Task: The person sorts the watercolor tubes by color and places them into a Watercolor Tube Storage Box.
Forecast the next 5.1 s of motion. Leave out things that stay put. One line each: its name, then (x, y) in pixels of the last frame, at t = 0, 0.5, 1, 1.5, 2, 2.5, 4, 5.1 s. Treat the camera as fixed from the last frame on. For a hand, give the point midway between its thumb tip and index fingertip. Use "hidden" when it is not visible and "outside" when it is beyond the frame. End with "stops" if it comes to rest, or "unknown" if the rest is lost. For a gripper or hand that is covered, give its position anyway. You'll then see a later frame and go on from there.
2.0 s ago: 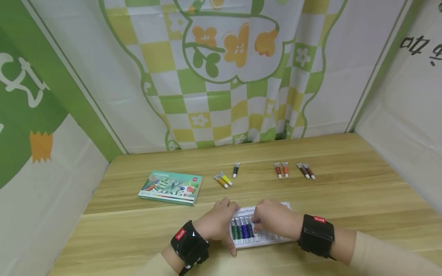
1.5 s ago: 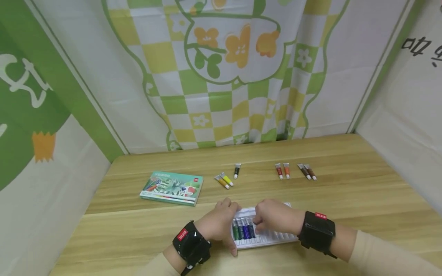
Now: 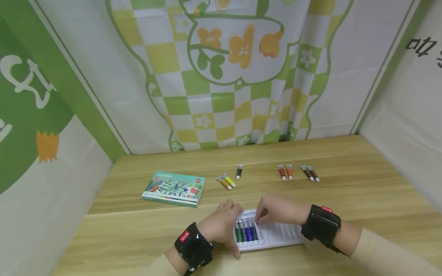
black paint tube: (239, 172) (239, 172) (239, 174) (240, 175) (244, 175) (257, 191) (265, 228) (265, 228)
right hand: (251, 220) (253, 183) (235, 167) (232, 168) (235, 168) (246, 184) (257, 221) (254, 219)

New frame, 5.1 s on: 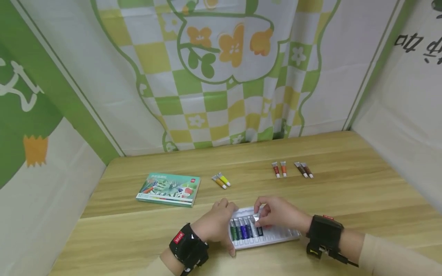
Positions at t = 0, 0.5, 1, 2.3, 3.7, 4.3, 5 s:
reddish-brown paint tube: (307, 169) (307, 169) (307, 169) hidden (311, 171) (303, 182) (272, 221)
right hand: (248, 218) (251, 227) (252, 228) (287, 172) (298, 166) (289, 176) (259, 210)

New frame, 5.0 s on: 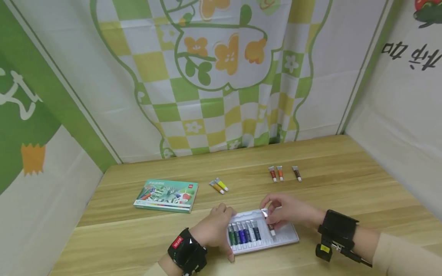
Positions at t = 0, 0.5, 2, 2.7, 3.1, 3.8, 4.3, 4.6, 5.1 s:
reddish-brown paint tube: (269, 224) (262, 230) stops
right hand: (256, 213) (251, 222) (254, 230) (255, 229) (258, 223) (278, 166) (286, 165) (286, 168) (285, 172)

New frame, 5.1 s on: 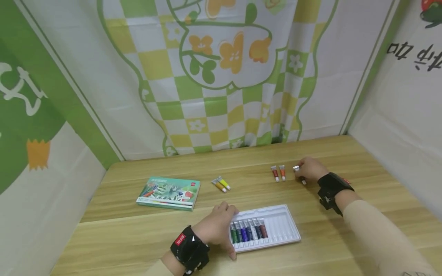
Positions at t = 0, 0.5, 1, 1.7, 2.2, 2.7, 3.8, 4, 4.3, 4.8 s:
dark brown paint tube: (300, 176) (289, 192) (271, 222) (268, 227) stops
right hand: (288, 172) (276, 185) (257, 215) (255, 223) (260, 227) (262, 229) (272, 167) (275, 163) (275, 164) (272, 169)

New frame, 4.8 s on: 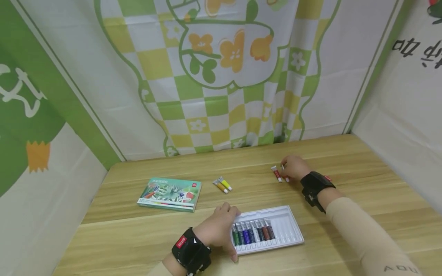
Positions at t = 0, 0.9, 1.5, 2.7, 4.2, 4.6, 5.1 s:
orange paint tube: (285, 174) (276, 220) (276, 229) stops
right hand: (274, 169) (262, 211) (263, 223) (269, 230) (263, 170) (264, 170) (265, 174)

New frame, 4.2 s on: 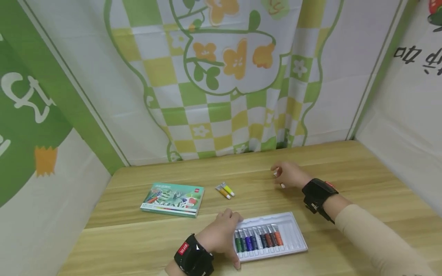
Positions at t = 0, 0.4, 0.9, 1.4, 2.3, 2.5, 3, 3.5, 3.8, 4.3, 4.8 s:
red paint tube: (279, 180) (279, 179) (281, 183) (283, 197) (283, 233) stops
right hand: (265, 175) (267, 175) (268, 179) (269, 192) (270, 227) (270, 227) (273, 229) (273, 228) (274, 227) (276, 232) (270, 210)

